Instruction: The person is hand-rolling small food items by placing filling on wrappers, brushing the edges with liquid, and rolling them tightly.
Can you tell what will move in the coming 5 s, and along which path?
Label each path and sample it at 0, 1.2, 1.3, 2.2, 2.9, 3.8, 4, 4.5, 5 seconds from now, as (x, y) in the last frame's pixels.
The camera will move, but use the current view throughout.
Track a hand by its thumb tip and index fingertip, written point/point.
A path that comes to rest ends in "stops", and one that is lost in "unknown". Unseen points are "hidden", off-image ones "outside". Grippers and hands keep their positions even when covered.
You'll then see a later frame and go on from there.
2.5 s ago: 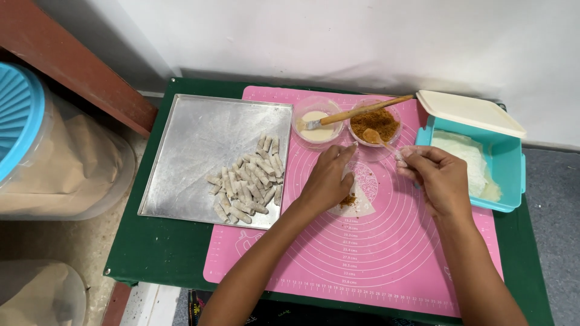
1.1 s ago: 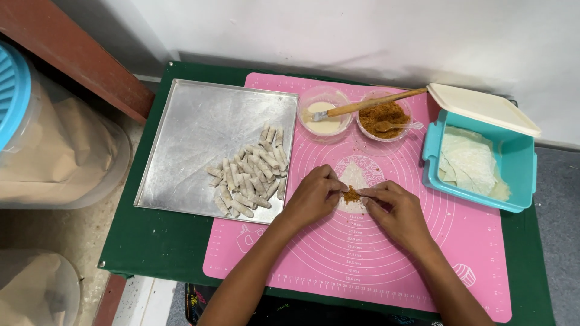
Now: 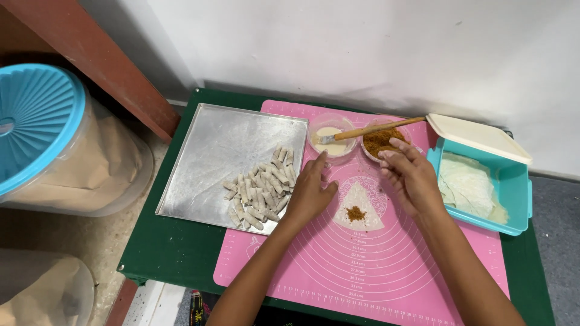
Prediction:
wooden-handled pastry brush: (370, 129) (404, 164) (409, 168) (421, 189) (420, 203) (424, 205) (427, 206) (406, 156) (372, 131)
left hand: (335, 187)/(324, 156) (331, 183)/(323, 154) (331, 179)/(321, 149) (332, 182)/(320, 151) (341, 194)/(336, 177) (343, 198)/(337, 180) (343, 199)/(337, 181) (327, 177)/(325, 153) (324, 182)/(325, 157)
right hand: (388, 157)/(391, 144) (429, 167)/(422, 161) (433, 172)/(428, 167) (455, 195)/(446, 193) (447, 206)/(439, 204) (451, 211)/(448, 207) (452, 211)/(449, 206) (433, 156)/(423, 156) (386, 128)/(381, 131)

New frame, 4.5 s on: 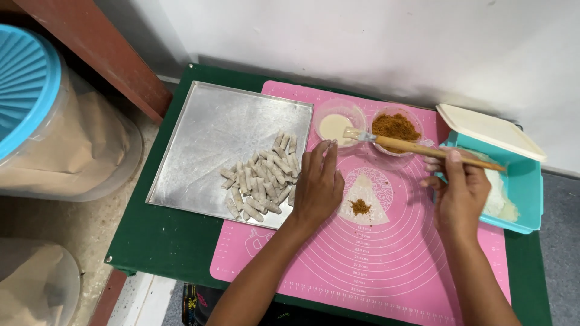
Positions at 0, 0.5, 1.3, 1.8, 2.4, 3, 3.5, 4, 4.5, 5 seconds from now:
wooden-handled pastry brush: (423, 150) (385, 121) (381, 118) stops
left hand: (335, 169)/(334, 144) (332, 175)/(334, 148) (337, 178)/(343, 169) (342, 186)/(342, 181) (353, 219)/(351, 206) (355, 218)/(351, 205) (356, 217)/(352, 205) (353, 224)/(352, 205) (355, 220)/(347, 220) (354, 218)/(347, 216)
right hand: (453, 152)/(441, 151) (401, 118)/(394, 121) (352, 212)/(356, 209) (343, 214)/(353, 216) (363, 220)/(370, 224) (373, 222)/(386, 222) (375, 217)/(378, 218) (367, 221)/(365, 220) (372, 220)/(371, 220) (367, 231)/(368, 219)

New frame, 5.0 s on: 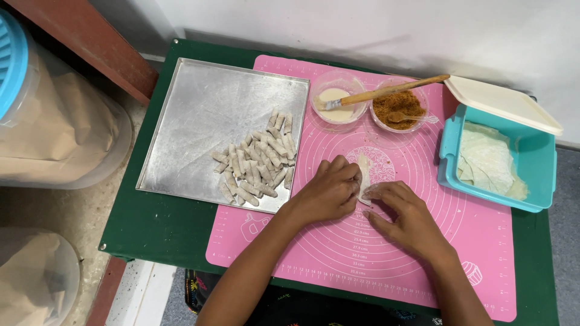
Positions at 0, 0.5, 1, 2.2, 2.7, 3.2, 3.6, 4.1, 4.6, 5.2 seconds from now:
thin white pastry wrapper with filling: (364, 180) (363, 179) (363, 178) (364, 175) (362, 175) (363, 171) (361, 171) (363, 170) stops
left hand: (354, 200)/(347, 199) (353, 195)/(345, 197) (358, 206)/(352, 199) (356, 193)/(356, 192) (354, 196)/(352, 188) (354, 186)/(351, 185) (355, 184)/(353, 178) (356, 180)/(353, 179) (358, 178)/(359, 177) (358, 178)/(359, 173)
right hand: (367, 214)/(368, 201) (370, 195)/(379, 199) (370, 196)/(376, 191) (369, 191)/(375, 184) (368, 189)/(368, 185) (370, 189)/(371, 177) (366, 187)/(365, 180) (370, 181)/(370, 174) stops

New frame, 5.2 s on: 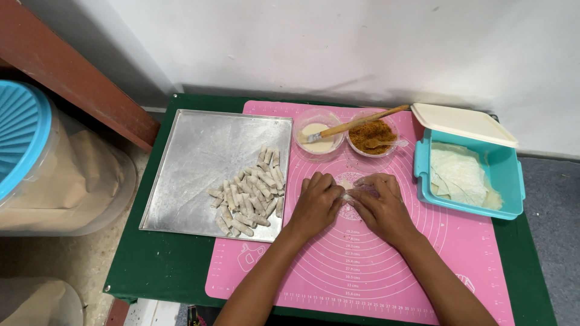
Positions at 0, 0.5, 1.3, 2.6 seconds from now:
thin white pastry wrapper with filling: (346, 191) (346, 195) (348, 187) (342, 175)
left hand: (341, 201)/(342, 196) (342, 204)/(341, 193) (340, 194)/(342, 190) (334, 184)/(334, 181)
right hand: (352, 201)/(350, 194) (353, 199)/(352, 191) (350, 189)/(350, 182) (347, 180)/(348, 171)

